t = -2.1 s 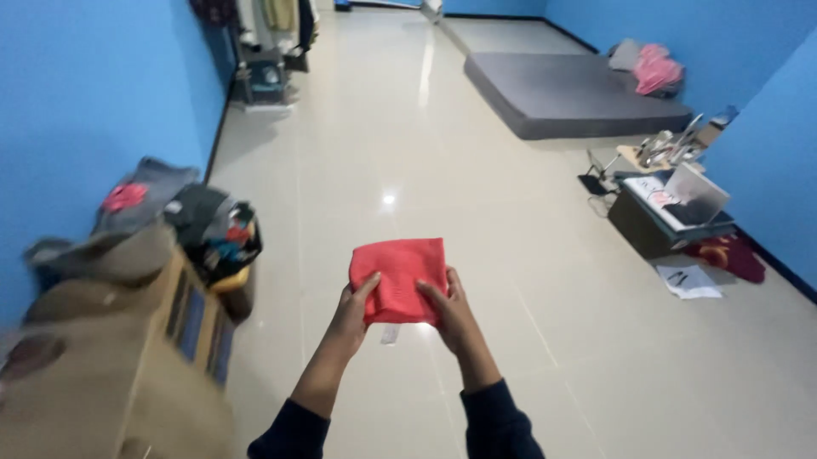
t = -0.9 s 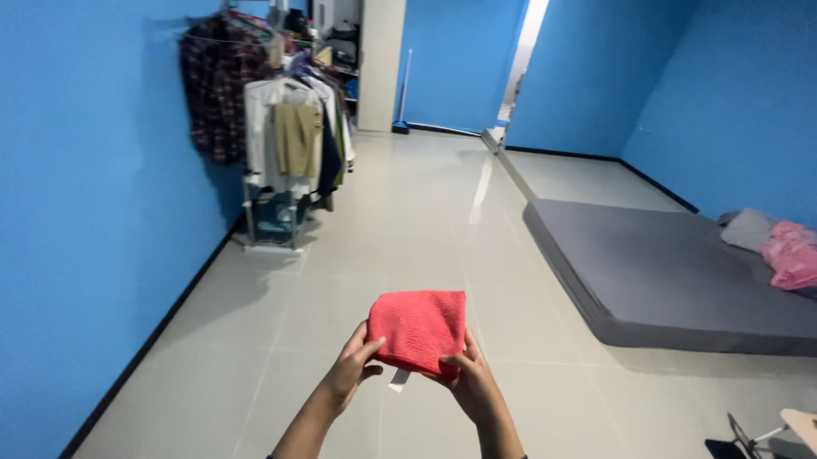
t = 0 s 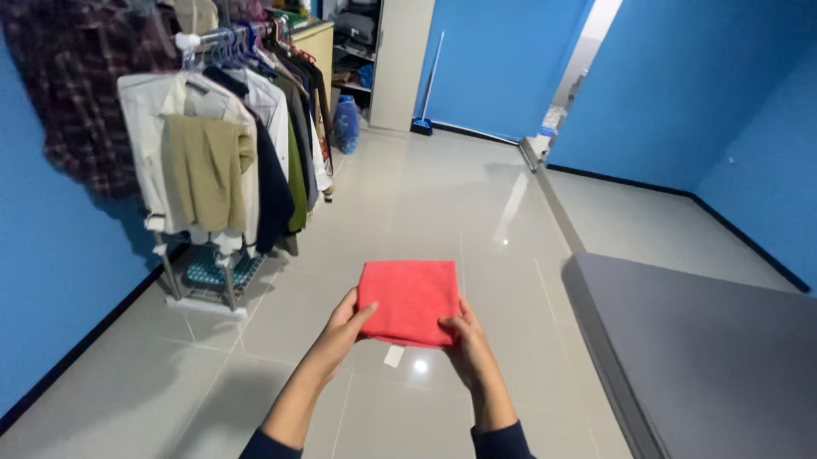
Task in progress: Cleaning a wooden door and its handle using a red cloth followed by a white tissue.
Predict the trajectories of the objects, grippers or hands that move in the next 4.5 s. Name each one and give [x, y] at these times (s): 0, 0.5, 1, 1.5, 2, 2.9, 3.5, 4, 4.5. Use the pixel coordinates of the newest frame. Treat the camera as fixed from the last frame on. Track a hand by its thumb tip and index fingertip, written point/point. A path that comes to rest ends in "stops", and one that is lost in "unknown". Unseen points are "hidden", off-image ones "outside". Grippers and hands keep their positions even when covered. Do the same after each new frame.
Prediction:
folded red cloth: [408, 302] [487, 198] [487, 139] [485, 113] [492, 93] [515, 79] [520, 68] [558, 73] [583, 71]
left hand: [374, 306]/[380, 287] [465, 192]/[469, 190] [474, 134]/[473, 134] [474, 109]/[474, 111] [483, 90]/[483, 92] [511, 78]/[510, 75] [517, 64]/[516, 65] [552, 70]/[554, 71] [579, 66]/[581, 67]
right hand: [445, 320]/[442, 287] [520, 199]/[510, 194] [506, 138]/[501, 136] [500, 114]/[498, 113] [505, 90]/[502, 92] [522, 79]/[525, 78] [529, 69]/[529, 69] [562, 76]/[565, 78] [590, 72]/[592, 74]

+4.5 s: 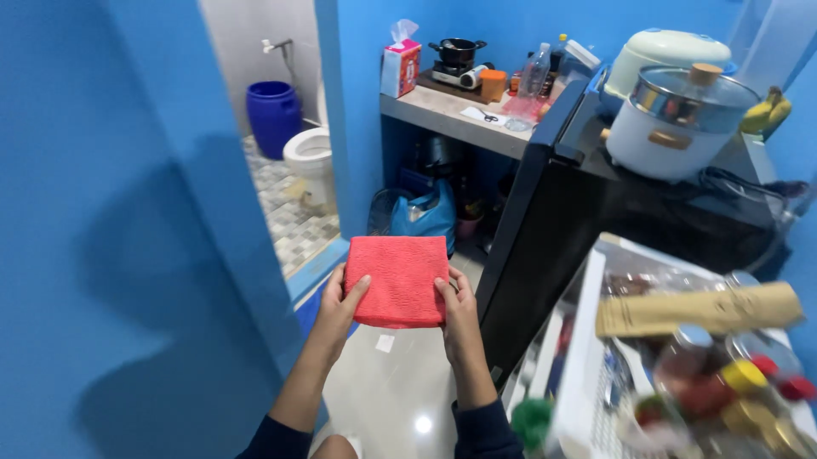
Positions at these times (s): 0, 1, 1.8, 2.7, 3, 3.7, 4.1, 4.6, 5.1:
folded red cloth: [397, 280] [482, 113] [573, 125] hidden hidden hidden hidden hidden hidden
white tissue: [403, 31] [403, 31] [403, 31] [403, 31] [397, 51] [418, 14] [425, 32] [428, 34] [443, 17]
left hand: [367, 277]/[365, 258] [463, 117]/[467, 114] [567, 132]/[581, 117] [406, 54]/[397, 39] [395, 63]/[381, 52] [408, 51]/[401, 41] [410, 26]/[405, 30] [414, 48]/[407, 36] [437, 18]/[435, 19]
right hand: [440, 279]/[440, 265] [514, 133]/[520, 130] [580, 155]/[609, 145] [432, 55]/[438, 47] [411, 58]/[415, 56] [433, 23]/[433, 24] [436, 37]/[439, 37] [440, 41]/[444, 43] [460, 46]/[464, 47]

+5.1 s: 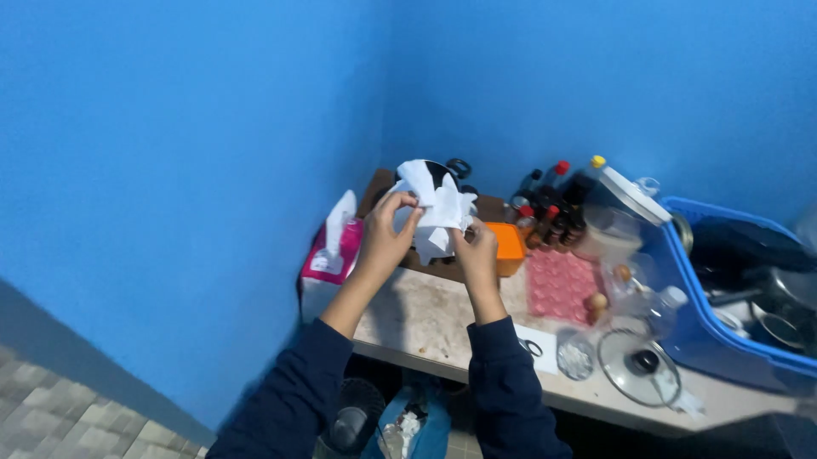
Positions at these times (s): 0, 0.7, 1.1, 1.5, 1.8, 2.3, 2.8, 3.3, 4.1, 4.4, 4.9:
white tissue: [434, 210] outside hidden hidden hidden hidden hidden hidden hidden hidden hidden
left hand: [420, 208]/[413, 206] outside unknown
right hand: [454, 224]/[460, 222] outside unknown

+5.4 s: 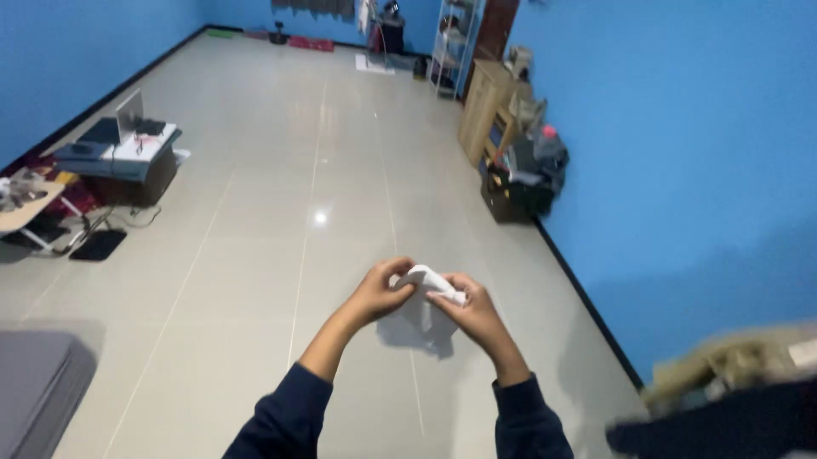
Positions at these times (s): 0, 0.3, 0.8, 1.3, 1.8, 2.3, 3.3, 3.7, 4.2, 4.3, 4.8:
white tissue: [424, 296] [385, 193] [402, 111] [396, 73] [406, 51] [437, 39] [462, 14] [487, 3] outside outside outside
left hand: [415, 286]/[419, 270] [369, 181]/[368, 167] [395, 107]/[398, 93] [393, 72]/[393, 61] [400, 46]/[403, 39] [430, 36]/[434, 28] [463, 12]/[464, 9] outside outside outside outside
right hand: [429, 296]/[433, 279] [395, 182]/[397, 181] [411, 106]/[408, 108] [403, 72]/[401, 75] [418, 51]/[419, 55] [446, 41]/[448, 43] [467, 13]/[468, 15] [492, 3]/[493, 4] outside stops

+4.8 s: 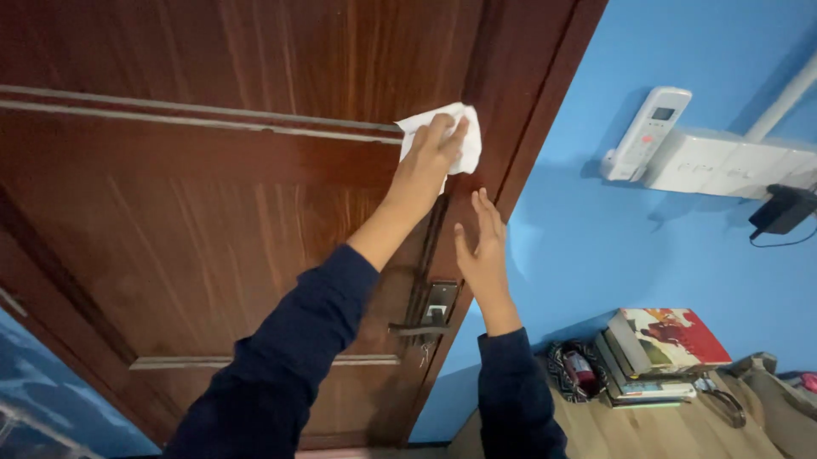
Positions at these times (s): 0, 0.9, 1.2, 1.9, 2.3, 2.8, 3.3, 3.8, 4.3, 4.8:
white tissue: [443, 138] [427, 137] [421, 134] [388, 133] [377, 132] [343, 130] [271, 121] [216, 115] [149, 109] [100, 102]
left hand: [451, 156]/[466, 120] [454, 154]/[461, 136] [446, 154]/[452, 138] [415, 149]/[416, 138] [399, 151]/[406, 135] [364, 152]/[377, 130] [300, 145]/[308, 122] [245, 142]/[249, 118] [182, 138]/[188, 113] [136, 132]/[139, 106]
right hand: [460, 226]/[477, 191] [473, 187]/[480, 137] [486, 196]/[495, 144] [481, 199]/[488, 151] [490, 206]/[500, 159] [428, 196]/[432, 147] [360, 192]/[363, 148] [300, 187]/[299, 145] [229, 170]/[221, 123] [173, 160]/[171, 105]

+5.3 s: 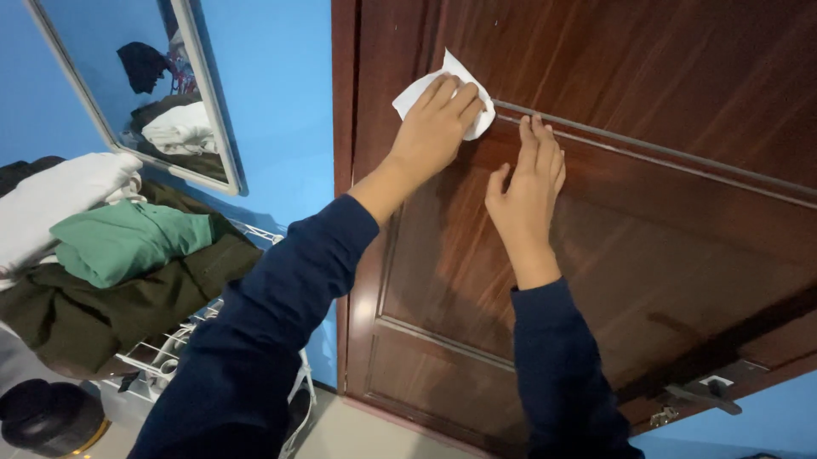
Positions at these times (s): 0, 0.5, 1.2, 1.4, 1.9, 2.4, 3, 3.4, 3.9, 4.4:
white tissue: [444, 97] [404, 88] [399, 80] [399, 76] [401, 73] [407, 71] [414, 68] [420, 78] [432, 91] [452, 99]
left hand: [462, 124]/[479, 102] [425, 110]/[435, 86] [409, 105]/[428, 85] [408, 98]/[426, 82] [412, 84]/[427, 70] [412, 57]/[421, 46] [409, 48]/[410, 32] [412, 71]/[424, 57] [417, 98]/[441, 78] [437, 104]/[465, 85]
right hand: [506, 167]/[529, 119] [501, 170]/[522, 122] [507, 181]/[526, 137] [504, 181]/[525, 137] [519, 186]/[537, 143] [527, 189]/[546, 147] [523, 176]/[542, 133] [509, 166]/[526, 122] [528, 184]/[541, 142] [563, 189]/[575, 145]

